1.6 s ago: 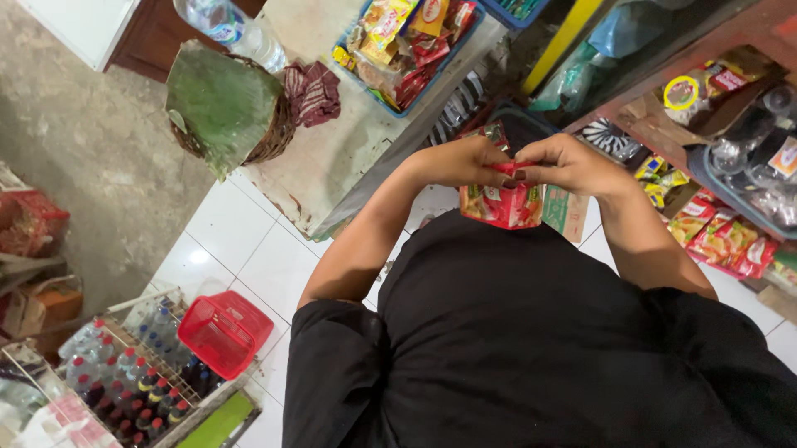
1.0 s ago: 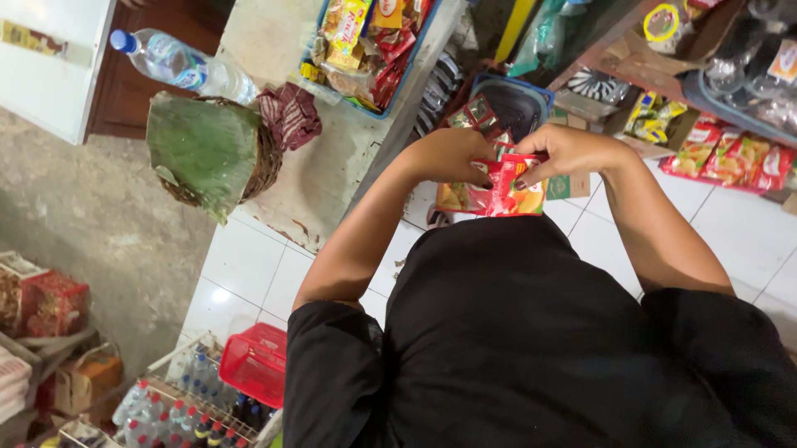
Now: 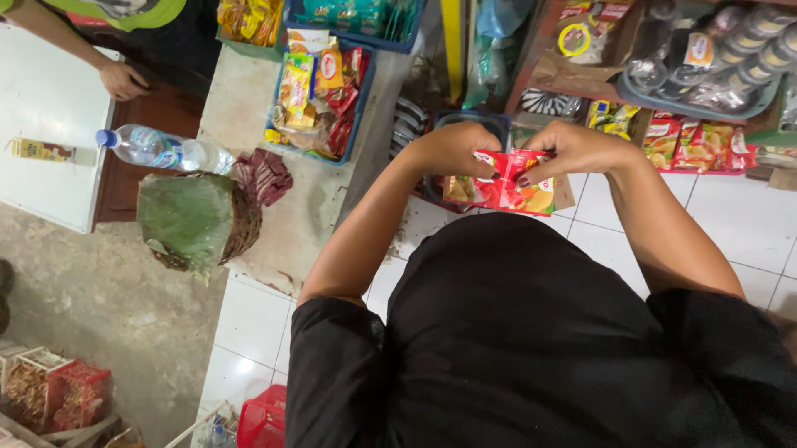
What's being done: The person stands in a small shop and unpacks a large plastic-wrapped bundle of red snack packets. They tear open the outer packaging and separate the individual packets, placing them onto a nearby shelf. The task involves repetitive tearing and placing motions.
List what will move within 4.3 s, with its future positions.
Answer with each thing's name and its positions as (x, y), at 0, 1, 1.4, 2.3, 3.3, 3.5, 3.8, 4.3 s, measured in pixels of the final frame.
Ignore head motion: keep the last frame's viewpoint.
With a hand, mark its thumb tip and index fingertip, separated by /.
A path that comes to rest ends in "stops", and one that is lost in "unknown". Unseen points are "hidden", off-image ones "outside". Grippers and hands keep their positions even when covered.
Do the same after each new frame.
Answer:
strip of red Royco packets: (501, 183) (512, 180) (502, 173) (512, 134) (511, 146) (508, 159) (511, 167) (518, 131)
left hand: (491, 178)/(491, 168) (512, 176)/(517, 170) (489, 171)/(482, 164) (498, 152)/(501, 129) (495, 150)/(499, 144) (493, 157)/(487, 152) (493, 160)/(488, 156) (506, 129)/(510, 128)
right hand: (527, 180)/(523, 178) (539, 174)/(532, 170) (539, 175)/(533, 168) (523, 118)/(523, 108) (549, 135)/(545, 115) (539, 146)/(529, 125) (534, 151)/(528, 132) (657, 25)/outside

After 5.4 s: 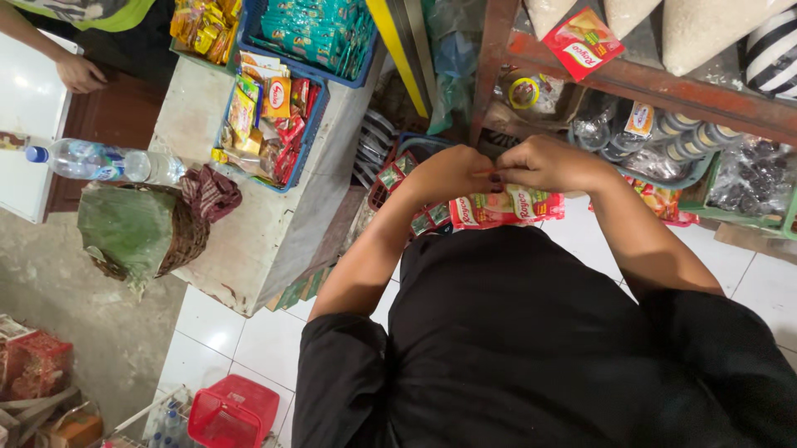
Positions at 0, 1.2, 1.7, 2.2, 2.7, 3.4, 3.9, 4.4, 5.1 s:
strip of red Royco packets: (503, 205) (494, 187) (432, 169) (448, 181) (479, 163) (471, 189) (473, 191) (490, 182) (431, 170)
red Royco packet: hidden hidden (608, 73) (573, 36) (568, 41) stops
left hand: (497, 190)/(485, 182) (462, 189)/(452, 181) (421, 165)/(428, 162) (436, 175)/(443, 173) (472, 158)/(473, 156) (477, 168)/(480, 167) (474, 167)/(476, 166) (458, 185)/(450, 175) (415, 164)/(410, 163)
right hand: (500, 178)/(504, 180) (528, 167)/(524, 161) (620, 82)/(621, 66) (578, 78)/(581, 63) (488, 150)/(495, 147) (491, 153)/(486, 137) (489, 157)/(488, 164) (510, 169)/(515, 169) (576, 133)/(574, 120)

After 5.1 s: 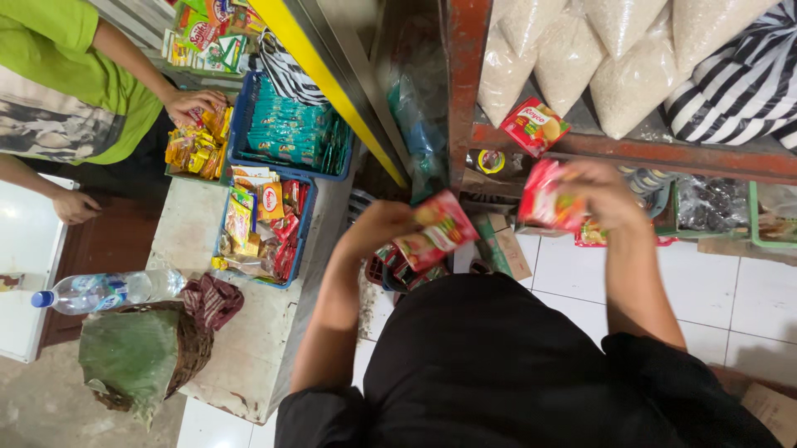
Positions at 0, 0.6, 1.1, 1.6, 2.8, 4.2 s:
strip of red Royco packets: (435, 231) (451, 228) (466, 228) (440, 241) (465, 240) (451, 237)
red Royco packet: (552, 195) (539, 120) (544, 127) (544, 127) (544, 127) hidden
left hand: (420, 228)/(415, 227) (432, 231)/(433, 229) (452, 228)/(440, 228) (440, 221)/(441, 221) (440, 243)/(432, 238) (445, 232)/(453, 224)
right hand: (562, 187)/(557, 176) (551, 159)/(553, 127) (478, 206)/(471, 199) (455, 202)/(447, 174) (477, 228)/(479, 226) (545, 136)/(564, 98)

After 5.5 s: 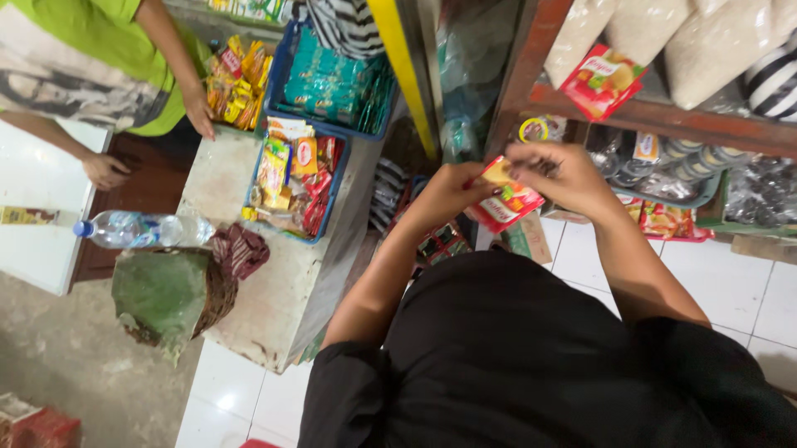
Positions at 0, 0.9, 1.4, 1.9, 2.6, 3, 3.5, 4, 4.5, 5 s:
strip of red Royco packets: (503, 197) (501, 229) (499, 223) (514, 213) (461, 211) (467, 207) (502, 184) (493, 210) (502, 210) (506, 203)
red Royco packet: hidden hidden hidden hidden (597, 77) (603, 65) (614, 65) stops
left hand: (493, 192)/(491, 188) (498, 206)/(492, 206) (494, 202)/(489, 205) (482, 206)/(475, 204) (455, 202)/(455, 206) (460, 199)/(458, 202) (479, 193)/(483, 188) (503, 190)/(505, 186) (501, 183)/(499, 184) (474, 208)/(467, 196)
right hand: (523, 169)/(518, 157) (504, 199)/(516, 197) (511, 203)/(510, 205) (531, 195)/(534, 197) (605, 95)/(637, 57) (597, 99)/(614, 67) (516, 167)/(515, 165) (507, 172)/(498, 152) (509, 179)/(508, 184) (526, 180)/(522, 175)

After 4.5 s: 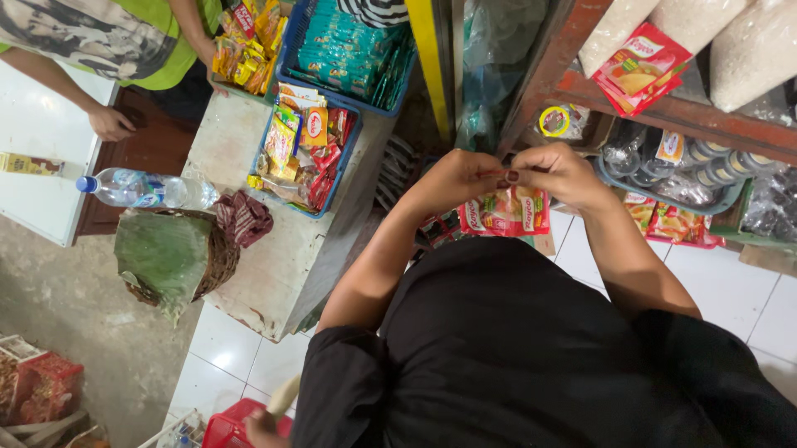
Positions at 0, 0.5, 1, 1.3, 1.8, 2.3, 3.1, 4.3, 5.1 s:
strip of red Royco packets: (504, 209) (508, 202) (493, 198) (494, 196) (483, 199) (445, 193) (472, 207) (488, 225) (488, 224)
red Royco packet: hidden hidden hidden hidden hidden (534, 170) (657, 73) (644, 57) (644, 57)
left hand: (505, 183)/(504, 183) (475, 205)/(469, 192) (449, 198)/(442, 197) (445, 198)/(437, 200) (443, 198)/(436, 201) (429, 192)/(416, 198) (456, 208)/(453, 205) (476, 213)/(476, 209) (470, 212)/(471, 205)
right hand: (514, 177)/(513, 182) (531, 180)/(528, 174) (536, 172)/(536, 169) (534, 170)/(533, 166) (533, 163)/(530, 157) (556, 142)/(552, 138) (650, 103)/(663, 77) (492, 215)/(495, 204) (491, 203)/(490, 196)

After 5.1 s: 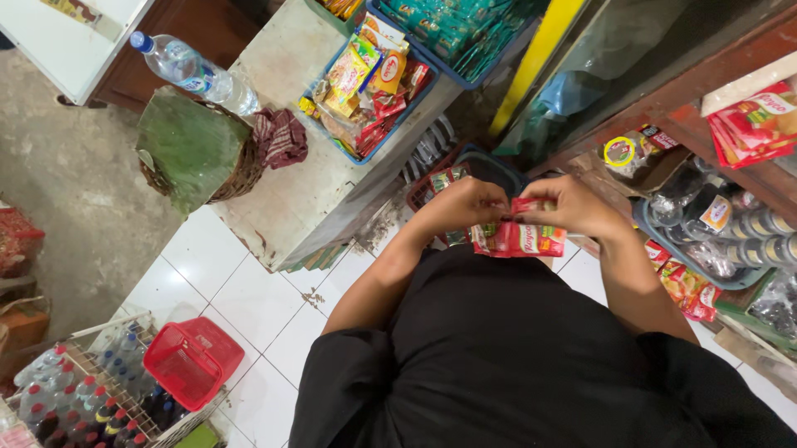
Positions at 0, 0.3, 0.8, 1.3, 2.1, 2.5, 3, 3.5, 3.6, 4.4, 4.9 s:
strip of red Royco packets: (516, 234) (517, 224) (524, 213) (518, 210) (495, 206) (502, 206) (533, 206) (525, 232) (523, 231) (532, 237) (556, 229)
red Royco packet: hidden hidden hidden (625, 197) (761, 117) (715, 120) (725, 128) stops
left hand: (503, 216)/(507, 210) (492, 231)/(495, 223) (480, 218)/(480, 215) (492, 204)/(492, 210) (490, 211)/(486, 210) (496, 211)/(493, 212) (520, 216)/(525, 210) (524, 222)/(520, 216) (525, 224)/(519, 219) (528, 221)/(527, 220) (505, 226)/(501, 222)
right hand: (524, 215)/(525, 207) (542, 198)/(543, 188) (610, 176)/(608, 179) (681, 190)/(679, 192) (763, 127)/outside (690, 141)/(714, 125) (640, 162)/(665, 141) (533, 233)/(545, 220) (533, 233)/(538, 219) (550, 226)/(548, 217) (627, 208)/(627, 211)

